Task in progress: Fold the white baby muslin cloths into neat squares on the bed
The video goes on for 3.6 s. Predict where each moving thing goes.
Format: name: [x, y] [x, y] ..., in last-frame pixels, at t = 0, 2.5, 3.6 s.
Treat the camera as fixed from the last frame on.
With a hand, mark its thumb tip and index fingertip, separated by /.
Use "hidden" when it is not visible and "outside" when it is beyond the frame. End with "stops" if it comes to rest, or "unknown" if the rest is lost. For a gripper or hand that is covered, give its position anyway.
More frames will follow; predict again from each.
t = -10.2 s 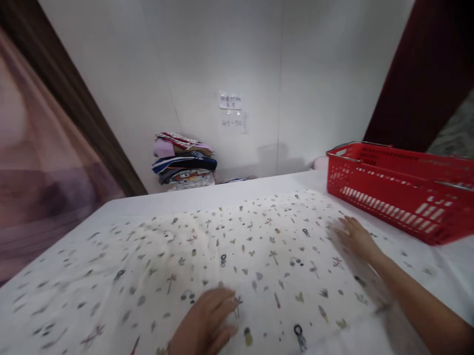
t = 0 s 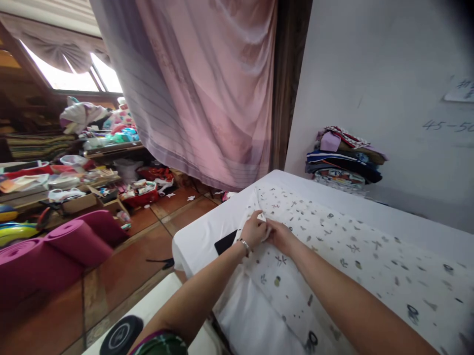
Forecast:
white patterned muslin cloth: [363, 271] [470, 347] outside
left hand: [263, 225]/[263, 212] [330, 187]/[326, 181] outside
right hand: [266, 219]/[262, 224] [367, 333]/[343, 284] unknown

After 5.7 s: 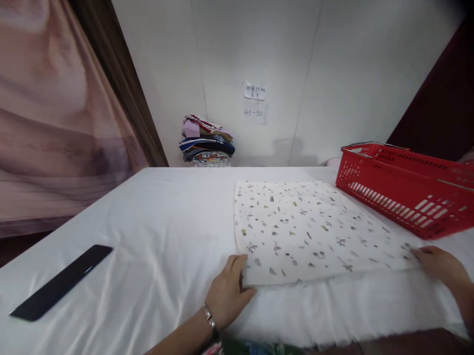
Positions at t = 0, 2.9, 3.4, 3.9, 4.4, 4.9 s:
white patterned muslin cloth: [307, 229] [258, 242] [249, 168] [230, 157] [225, 206] [234, 225]
left hand: [247, 287]/[246, 259] [139, 283]/[142, 272] [155, 130]/[161, 128] unknown

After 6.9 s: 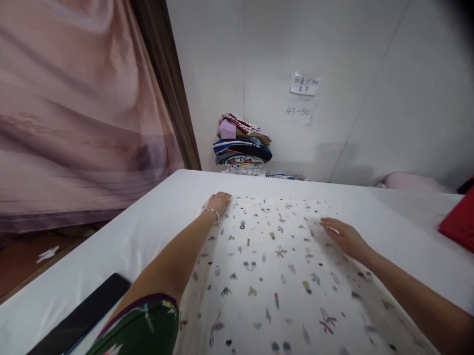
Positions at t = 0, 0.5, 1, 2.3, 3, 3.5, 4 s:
white patterned muslin cloth: [274, 271] [264, 268] [266, 267] [270, 263] [269, 264] [270, 261] [266, 262]
left hand: [228, 201]/[231, 198] [231, 202]/[234, 202] [233, 206]/[234, 206] [233, 202]/[241, 199] [235, 196]/[236, 196] [253, 211]/[252, 203] [254, 210]/[252, 202]
right hand: [327, 229]/[319, 225] [299, 206]/[295, 202] [298, 205]/[298, 207] [300, 204]/[297, 204] [298, 197]/[298, 202] [323, 199]/[322, 196] [320, 207]/[324, 207]

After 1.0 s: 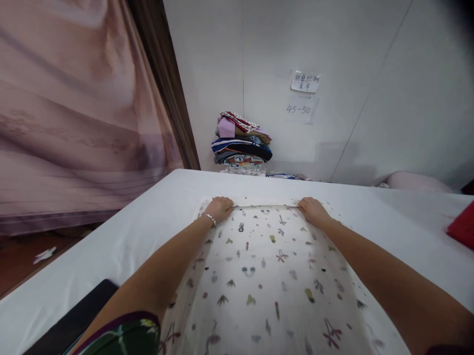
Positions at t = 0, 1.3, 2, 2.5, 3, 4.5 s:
white patterned muslin cloth: [267, 271] [270, 267] [269, 268] [271, 265] [266, 265] [269, 262]
left hand: [232, 207]/[233, 207] [232, 203]/[240, 199] [235, 196]/[235, 196] [253, 212]/[251, 204] stops
right hand: [300, 206]/[300, 208] [302, 205]/[298, 205] [300, 198]/[300, 203] [326, 199]/[324, 197] [322, 208]/[326, 208] [344, 215]/[346, 210]

